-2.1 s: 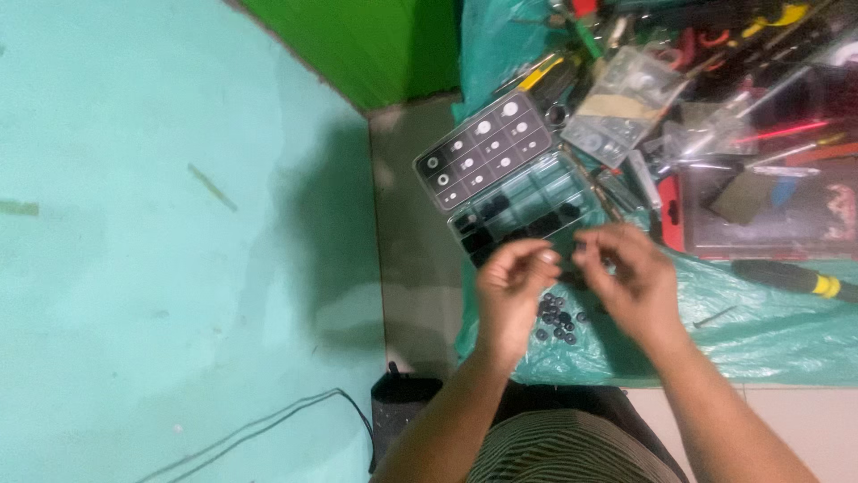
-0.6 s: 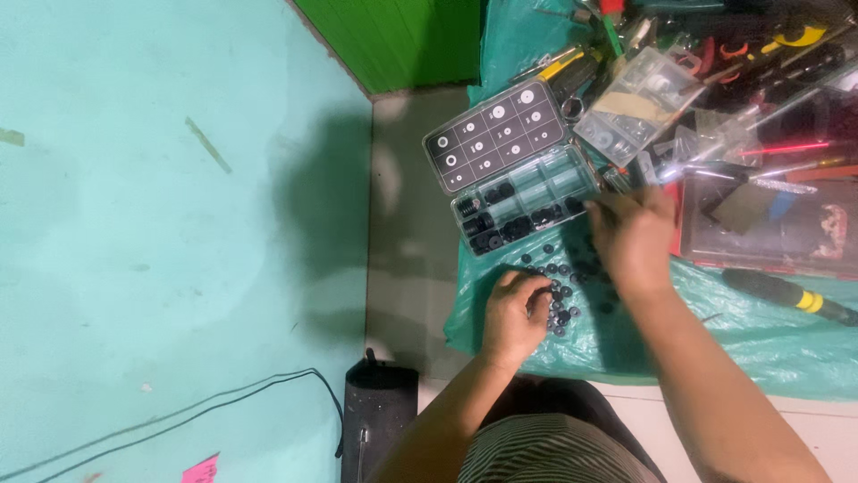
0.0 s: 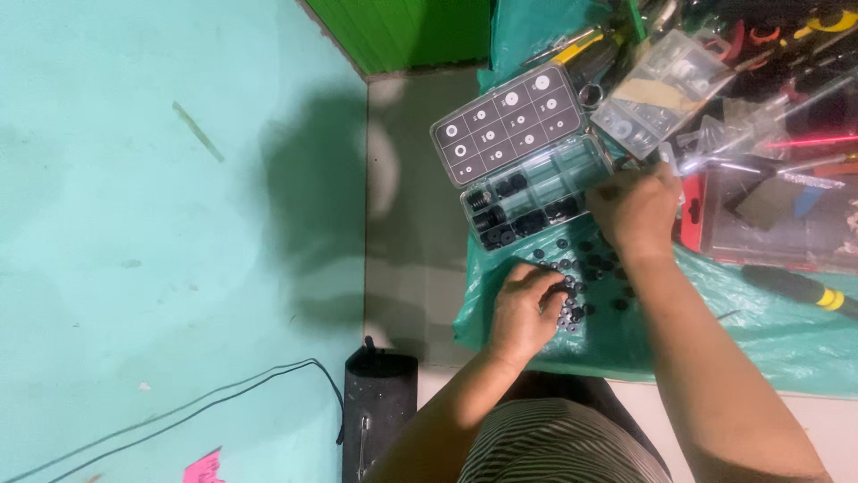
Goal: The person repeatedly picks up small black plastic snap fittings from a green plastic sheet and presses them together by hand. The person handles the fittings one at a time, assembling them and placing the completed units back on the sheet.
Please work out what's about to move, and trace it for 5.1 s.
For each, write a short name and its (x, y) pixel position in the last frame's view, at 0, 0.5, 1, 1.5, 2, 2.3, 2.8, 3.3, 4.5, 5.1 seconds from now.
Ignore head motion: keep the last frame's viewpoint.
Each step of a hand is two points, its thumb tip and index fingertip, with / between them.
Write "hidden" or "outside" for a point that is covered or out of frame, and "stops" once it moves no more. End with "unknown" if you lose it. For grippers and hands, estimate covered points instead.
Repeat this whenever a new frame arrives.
stack of black plastic ring fittings: hidden hidden (627, 263) (618, 285) (613, 287) (611, 286) (599, 304) (671, 286) (639, 307) (657, 311)
left hand: (563, 295)/(561, 275) (559, 289)/(559, 277) (565, 291)/(573, 282) (609, 292)/(612, 281) (610, 293)/(606, 283) (609, 294)/(604, 284) (588, 305)/(586, 290) (568, 292)/(565, 275) (641, 318)/(647, 297) (655, 320)/(670, 300)
right hand: (599, 191)/(606, 186) (603, 198)/(607, 189) (643, 262)/(643, 266) (633, 287)/(623, 278) (623, 296)/(616, 281) (619, 296)/(612, 284) (619, 308)/(615, 301) (684, 294)/(680, 278) (646, 312)/(642, 295) (665, 315)/(660, 295)

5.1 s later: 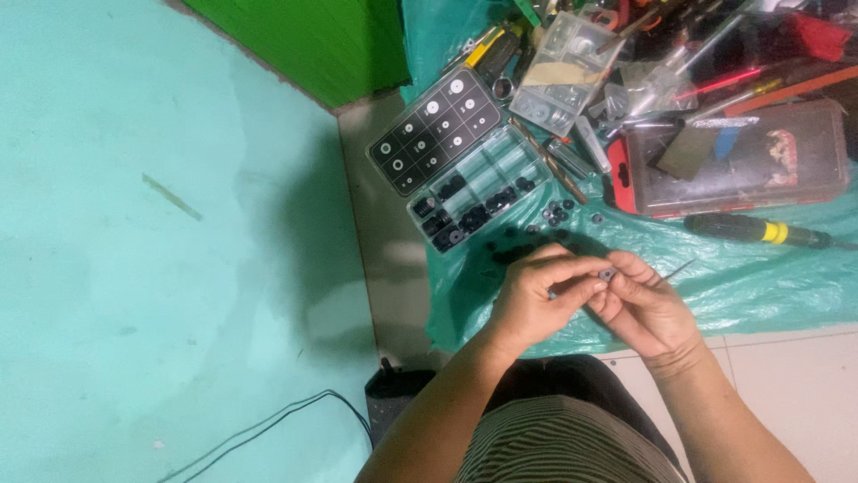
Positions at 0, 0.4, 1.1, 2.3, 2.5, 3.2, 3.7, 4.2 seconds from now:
stack of black plastic ring fittings: (606, 274) (592, 275) (596, 281) (630, 284) (625, 251) (604, 258) (594, 278) (573, 316)
left hand: (598, 282)/(606, 261) (587, 285)/(590, 261) (588, 287)/(591, 278) (620, 308)/(616, 278) (569, 242)/(565, 230) (600, 267)/(596, 247) (590, 287)/(590, 269) (570, 324)/(568, 304)
right hand: (622, 277)/(613, 258) (610, 279)/(602, 258) (598, 290)/(604, 262) (645, 286)/(636, 276) (640, 256)/(638, 246) (614, 263)/(612, 252) (605, 281)/(599, 271) (581, 315)/(578, 302)

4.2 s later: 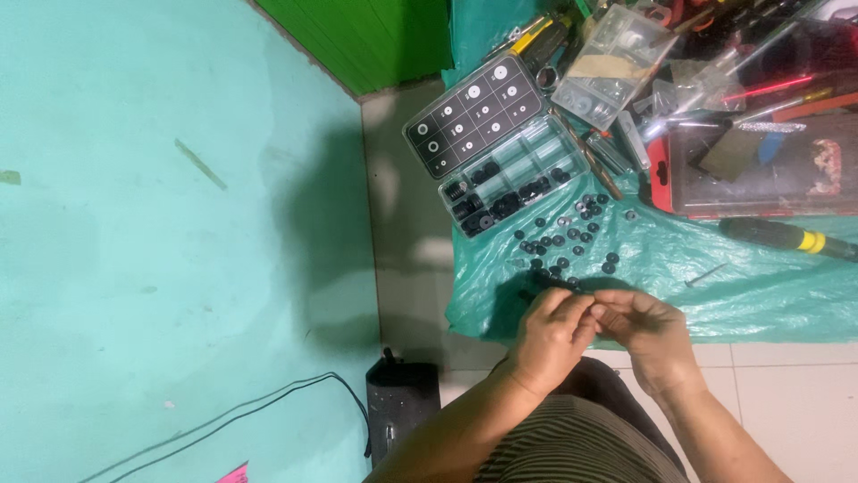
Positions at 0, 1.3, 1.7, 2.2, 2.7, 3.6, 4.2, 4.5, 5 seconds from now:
stack of black plastic ring fittings: (593, 309) (616, 329) (603, 336) (632, 284) (624, 282) (636, 289) (636, 300) (635, 302) (629, 295)
left hand: (590, 316)/(590, 295) (615, 332)/(635, 310) (602, 341)/(614, 323) (574, 240)/(576, 221) (557, 241)/(555, 229) (636, 300)/(650, 272) (635, 308)/(656, 284) (628, 309)/(649, 283) (624, 308)/(654, 279)
right hand: (600, 309)/(597, 298) (620, 338)/(619, 313) (614, 344)/(605, 321) (645, 287)/(632, 277) (638, 285)/(624, 274) (645, 296)/(632, 276) (644, 306)/(631, 290) (626, 315)/(632, 293) (622, 309)/(622, 272)

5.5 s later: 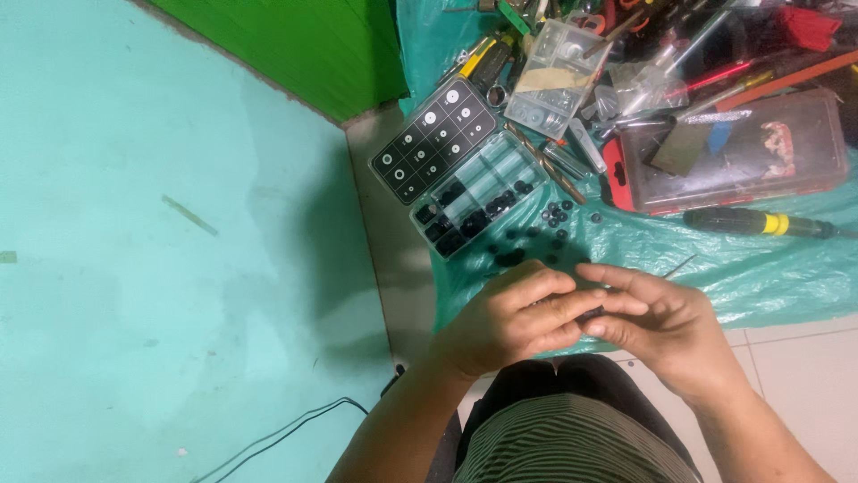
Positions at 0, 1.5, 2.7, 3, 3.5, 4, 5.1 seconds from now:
stack of black plastic ring fittings: (590, 315) (592, 312) (576, 319) (583, 304) (649, 268) (651, 274) (586, 293)
left hand: (582, 325)/(601, 296) (596, 339)/(607, 294) (573, 331)/(570, 304) (545, 312)/(532, 292) (495, 270)/(494, 260) (530, 304)/(525, 290) (580, 306)/(575, 285)
right hand: (593, 327)/(587, 274) (624, 313)/(591, 302) (588, 318)/(569, 311) (595, 307)/(579, 303) (667, 271)/(645, 265) (670, 279)/(648, 271) (602, 296)/(585, 282)

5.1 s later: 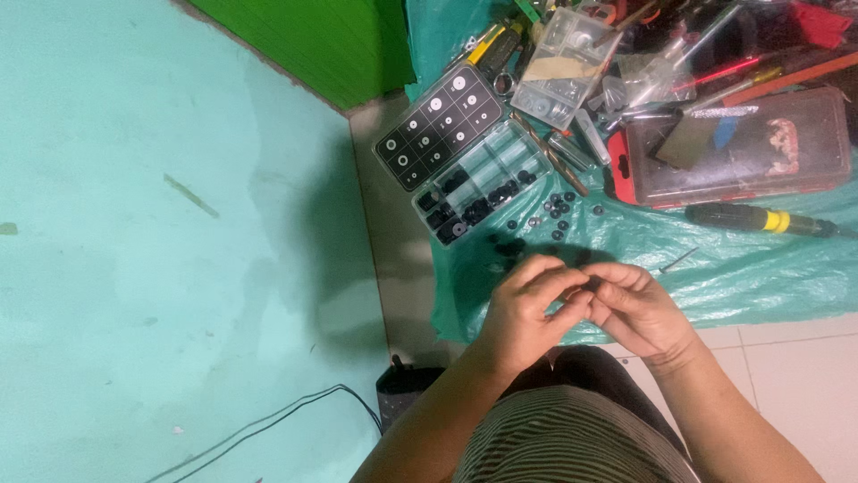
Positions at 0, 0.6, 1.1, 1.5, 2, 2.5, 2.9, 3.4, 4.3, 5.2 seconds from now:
stack of black plastic ring fittings: (591, 283) (596, 295) (621, 271) (673, 251) (607, 278) (607, 290) (609, 294) (609, 308) (675, 258) (672, 252)
left hand: (586, 294)/(582, 273) (576, 308)/(584, 288) (556, 286)/(558, 267) (543, 292)/(548, 279) (585, 289)/(589, 273) (597, 309)/(600, 291) (598, 313)/(598, 294) (597, 342)/(596, 310) (546, 234)/(541, 219) (504, 270)/(501, 260)
right hand: (605, 287)/(588, 273) (594, 309)/(584, 288) (633, 276)/(618, 266) (685, 259)/(673, 255) (613, 287)/(601, 267) (612, 305)/(601, 278) (610, 310)/(603, 285) (612, 320)/(604, 301) (688, 270)/(672, 265) (685, 263)/(673, 261)

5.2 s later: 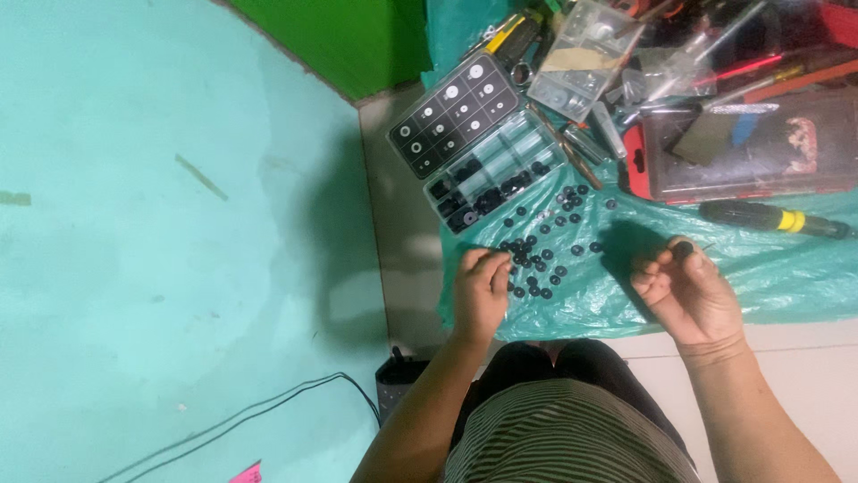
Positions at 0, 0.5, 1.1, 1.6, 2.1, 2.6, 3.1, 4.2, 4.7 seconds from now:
stack of black plastic ring fittings: (682, 250) (666, 260) (648, 265) (643, 263) (621, 259) (636, 261) (652, 273) (648, 287) (635, 302)
left hand: (512, 263)/(509, 252) (525, 249)/(520, 237) (552, 212)/(552, 208) (565, 206)/(566, 199) (600, 251)/(601, 230) (616, 263)/(627, 244) (632, 278)/(667, 250) (642, 298)/(667, 265) (620, 318)/(646, 288)
right hand: (695, 261)/(683, 259) (679, 268)/(667, 268) (660, 275)/(645, 263) (655, 274)/(639, 260) (627, 268)/(617, 250) (630, 275)/(626, 251) (643, 290)/(639, 260) (647, 305)/(633, 273) (625, 319)/(623, 290)

